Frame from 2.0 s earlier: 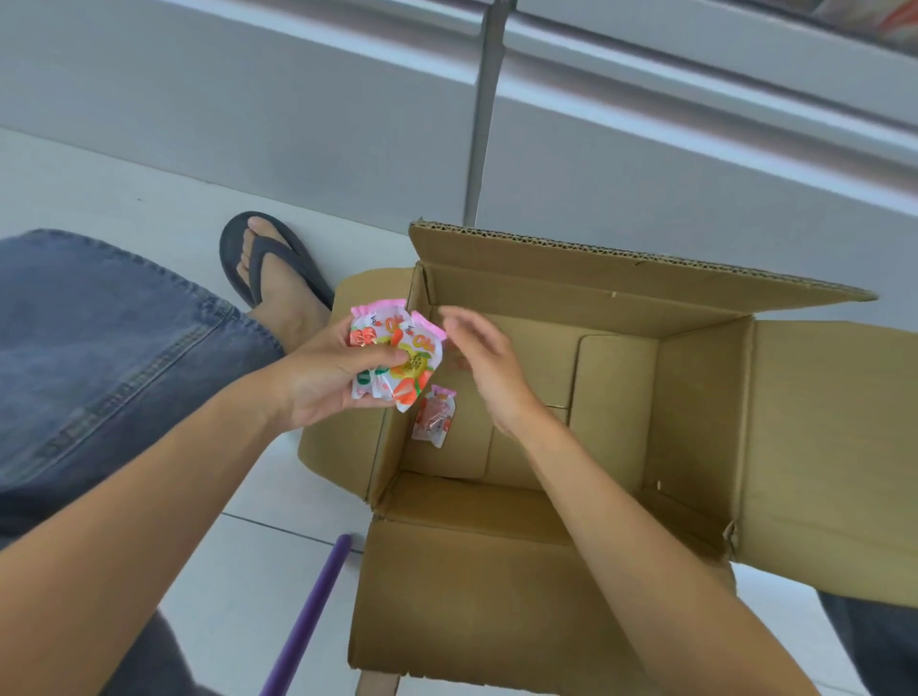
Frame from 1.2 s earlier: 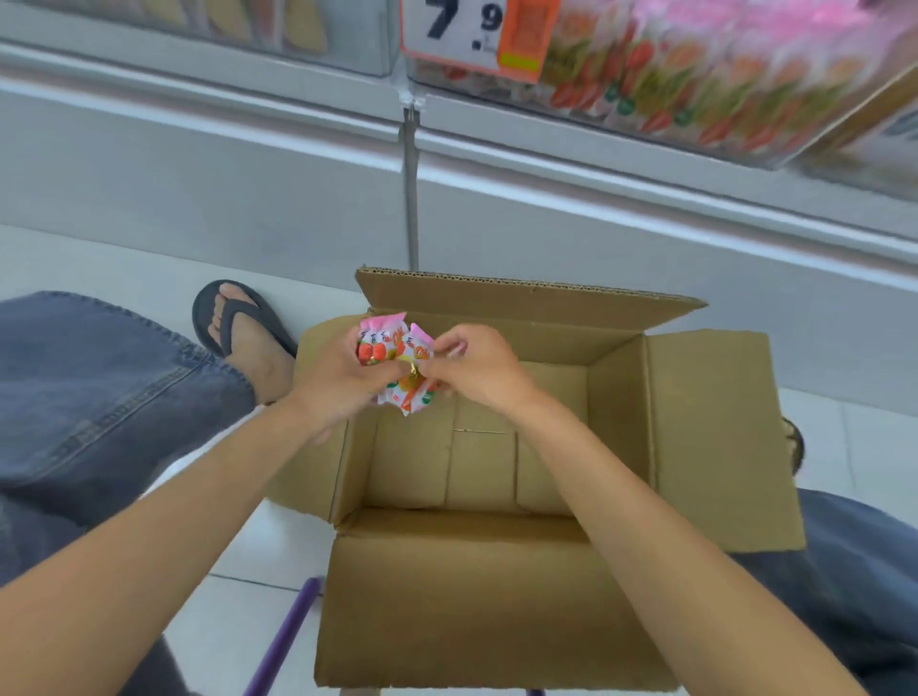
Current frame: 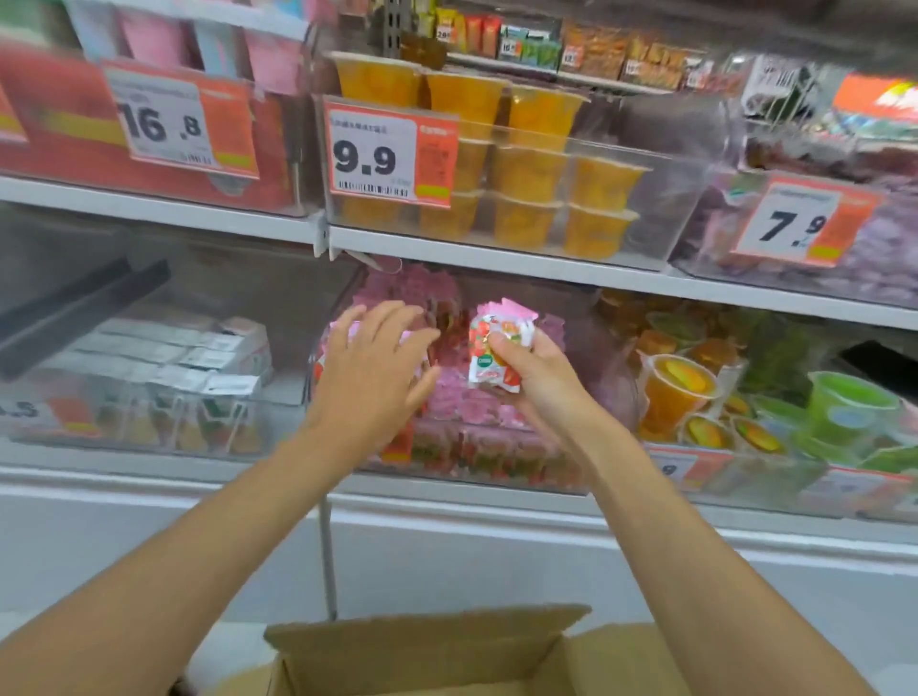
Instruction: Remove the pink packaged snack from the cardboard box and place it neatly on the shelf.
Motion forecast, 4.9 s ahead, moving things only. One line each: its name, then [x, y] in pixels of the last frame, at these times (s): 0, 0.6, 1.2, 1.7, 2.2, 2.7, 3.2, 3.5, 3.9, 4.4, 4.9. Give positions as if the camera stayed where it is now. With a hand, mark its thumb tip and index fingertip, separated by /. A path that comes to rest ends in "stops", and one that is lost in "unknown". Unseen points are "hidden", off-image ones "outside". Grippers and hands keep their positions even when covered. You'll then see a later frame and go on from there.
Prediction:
bunch of pink snack packets: [499, 346] [449, 337] [441, 338] [443, 337] [439, 336] [438, 341] [444, 348] [443, 344] stops
left hand: [431, 368]/[425, 342] [410, 369]/[404, 332] stops
right hand: [489, 338]/[487, 333] [445, 348]/[458, 329] [440, 347]/[467, 317] [449, 358]/[462, 321] [441, 346]/[452, 321] [466, 352]/[479, 335] [449, 338]/[465, 327] [443, 345]/[457, 319] [437, 343]/[454, 319] [436, 345]/[437, 332] [440, 344]/[443, 321]

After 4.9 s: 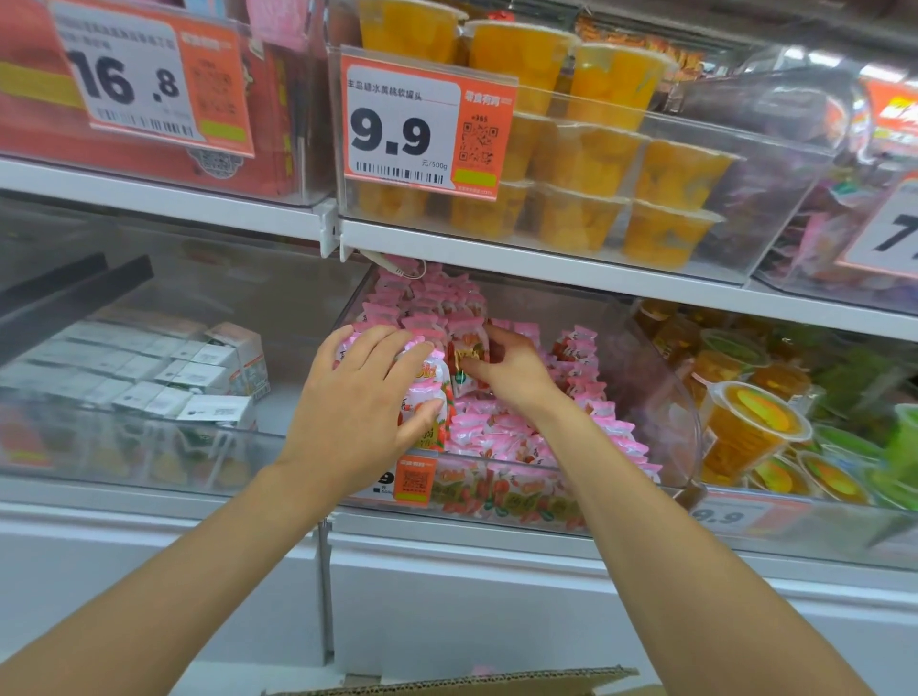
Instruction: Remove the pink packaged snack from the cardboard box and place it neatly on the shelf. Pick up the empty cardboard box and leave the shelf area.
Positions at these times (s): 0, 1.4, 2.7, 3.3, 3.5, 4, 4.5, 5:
bunch of pink snack packets: [468, 356] [465, 371] [468, 374] [468, 374] [468, 374] [468, 374] [468, 374] hidden
open cardboard box: [473, 685] [473, 685] outside outside outside outside outside outside
left hand: [430, 397]/[417, 354] [432, 399]/[420, 353] outside outside outside outside outside outside
right hand: [462, 362]/[465, 334] [461, 379]/[486, 312] outside outside outside outside outside unknown

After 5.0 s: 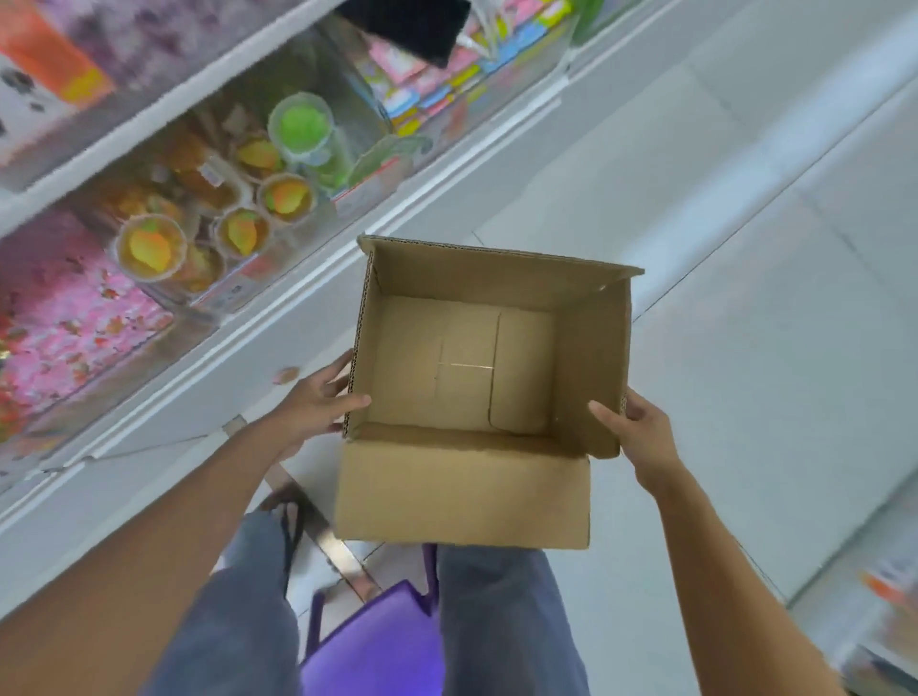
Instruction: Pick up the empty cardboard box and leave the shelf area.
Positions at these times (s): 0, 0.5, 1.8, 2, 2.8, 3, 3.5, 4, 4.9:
open cardboard box: [480, 370] [646, 318] outside outside outside outside outside outside outside
left hand: [368, 402]/[354, 355] [538, 289]/[524, 255] outside outside outside outside outside outside outside
right hand: [592, 408]/[592, 390] [776, 390]/[780, 370] outside outside outside outside outside outside outside

